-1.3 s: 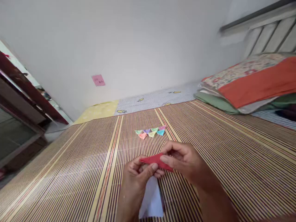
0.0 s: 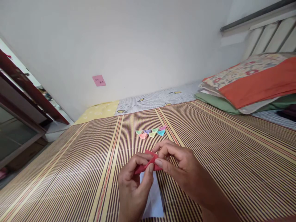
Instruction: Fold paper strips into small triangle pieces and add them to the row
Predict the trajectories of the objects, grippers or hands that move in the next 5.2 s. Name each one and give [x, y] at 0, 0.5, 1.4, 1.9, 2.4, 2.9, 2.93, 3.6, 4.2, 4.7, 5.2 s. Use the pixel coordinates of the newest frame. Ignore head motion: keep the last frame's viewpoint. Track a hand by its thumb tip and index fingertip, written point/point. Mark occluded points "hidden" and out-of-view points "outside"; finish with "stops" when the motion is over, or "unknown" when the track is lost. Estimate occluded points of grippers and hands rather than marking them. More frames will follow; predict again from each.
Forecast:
red folded paper: [150, 162] [153, 165] [154, 164] [153, 161] [155, 161] [154, 162] [154, 162] [157, 159] [155, 165] [151, 157] [155, 164]
left hand: [150, 162]/[152, 168] [150, 164]/[151, 162] [148, 166]/[152, 156] [148, 160]/[147, 152] [151, 159]/[152, 155] [152, 159]/[152, 157] [151, 159]/[152, 157] [162, 163]/[155, 165] [164, 165]/[159, 170] [149, 156]/[148, 161] [154, 159]/[153, 169]
right hand: [155, 158]/[161, 167] [155, 154]/[159, 162] [157, 156]/[161, 162] [156, 154]/[160, 159] [157, 152]/[160, 161] [157, 152]/[162, 162] [157, 152]/[161, 159] [159, 148]/[160, 154] [157, 160]/[157, 162] [156, 158]/[156, 164] [159, 154]/[158, 155]

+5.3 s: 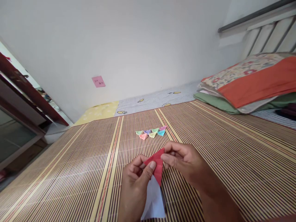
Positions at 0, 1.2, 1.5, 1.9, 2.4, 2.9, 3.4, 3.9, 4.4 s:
red folded paper: [157, 164] [155, 162] [152, 163] [151, 164] [150, 162] [149, 159] [147, 160] stops
left hand: [155, 160]/[155, 169] [153, 158]/[157, 164] [151, 157]/[155, 161] [150, 157]/[153, 160] [147, 156]/[151, 161] [154, 159]/[153, 159] [153, 159]/[144, 148] [152, 158]/[151, 157] [153, 159]/[151, 156]
right hand: [160, 154]/[162, 159] [159, 150]/[154, 146] [158, 152]/[155, 155] [158, 154]/[157, 158] [159, 157]/[159, 153] [162, 152]/[162, 157] [157, 157]/[155, 163] [156, 155]/[154, 163] [153, 155]/[148, 161]

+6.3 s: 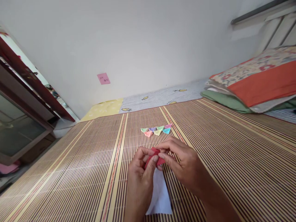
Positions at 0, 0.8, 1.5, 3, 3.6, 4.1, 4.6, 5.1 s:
left hand: [158, 154]/[156, 158] [163, 158]/[159, 160] [162, 156]/[159, 160] [158, 153]/[158, 160] [156, 152]/[155, 159] [156, 156]/[157, 157] [159, 154]/[158, 160] [157, 153]/[155, 155]
right hand: [161, 151]/[157, 153] [162, 155]/[162, 160] [161, 154]/[161, 159] [162, 145]/[160, 142] [161, 145]/[162, 150] [162, 150]/[164, 153] [167, 140]/[168, 154] [160, 149]/[167, 158]

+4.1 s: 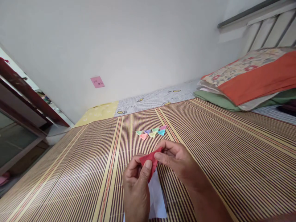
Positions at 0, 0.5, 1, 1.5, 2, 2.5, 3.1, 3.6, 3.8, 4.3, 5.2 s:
red folded paper: [151, 160] [152, 162] [151, 161] [149, 158] [142, 155] [148, 156] [154, 157] [153, 159] [155, 160] [153, 157] [141, 153]
left hand: [148, 161]/[150, 162] [152, 158]/[151, 165] [149, 158]/[148, 159] [148, 157]/[145, 157] [141, 154]/[138, 156] [147, 155]/[144, 157] [151, 156]/[151, 161] [149, 155]/[151, 157] [150, 155]/[153, 159] [150, 155]/[150, 160] [139, 154]/[136, 154]
right hand: [153, 155]/[156, 157] [159, 145]/[160, 158] [153, 153]/[159, 162] [150, 158]/[157, 165] [147, 171]/[155, 174] [150, 150]/[155, 157] [156, 144]/[158, 151] [156, 143]/[157, 152] [157, 144]/[158, 152] [155, 146]/[159, 157] [145, 161]/[154, 170]

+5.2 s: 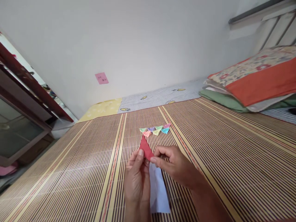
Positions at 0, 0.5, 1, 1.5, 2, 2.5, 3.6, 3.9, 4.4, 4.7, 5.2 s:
red folded paper: [146, 149] [151, 152] [153, 150] [154, 153] [151, 156] [152, 157] hidden hidden hidden hidden hidden
left hand: [144, 150]/[142, 149] [149, 150]/[146, 149] [149, 149]/[148, 149] [149, 150]/[152, 149] [148, 152]/[148, 153] [150, 150]/[152, 149] outside unknown
right hand: [151, 157]/[159, 166] [155, 150]/[155, 155] [157, 151]/[155, 153] [158, 150]/[152, 155] [155, 149]/[147, 153] [156, 147]/[151, 146] unknown

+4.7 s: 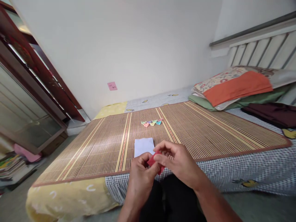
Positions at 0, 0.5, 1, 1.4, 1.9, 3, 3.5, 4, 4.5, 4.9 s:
red folded paper: [156, 162] [163, 170] [157, 163] [157, 159] [155, 155] [156, 159] [152, 161] [156, 165] stops
left hand: [166, 159]/[160, 169] [164, 162]/[163, 175] [153, 152]/[154, 160] [152, 149]/[152, 160] [151, 149]/[150, 156] [158, 158]/[157, 156] [151, 156]/[153, 156] [151, 156]/[150, 168] [151, 155]/[150, 158] [152, 165]/[149, 168]
right hand: [153, 153]/[155, 155] [156, 154]/[161, 165] [159, 153]/[164, 165] [155, 162]/[157, 169] [164, 153]/[168, 160] [163, 159]/[165, 155] [160, 162]/[160, 173] [158, 170]/[165, 182] [160, 159]/[163, 165] [159, 161]/[162, 169]

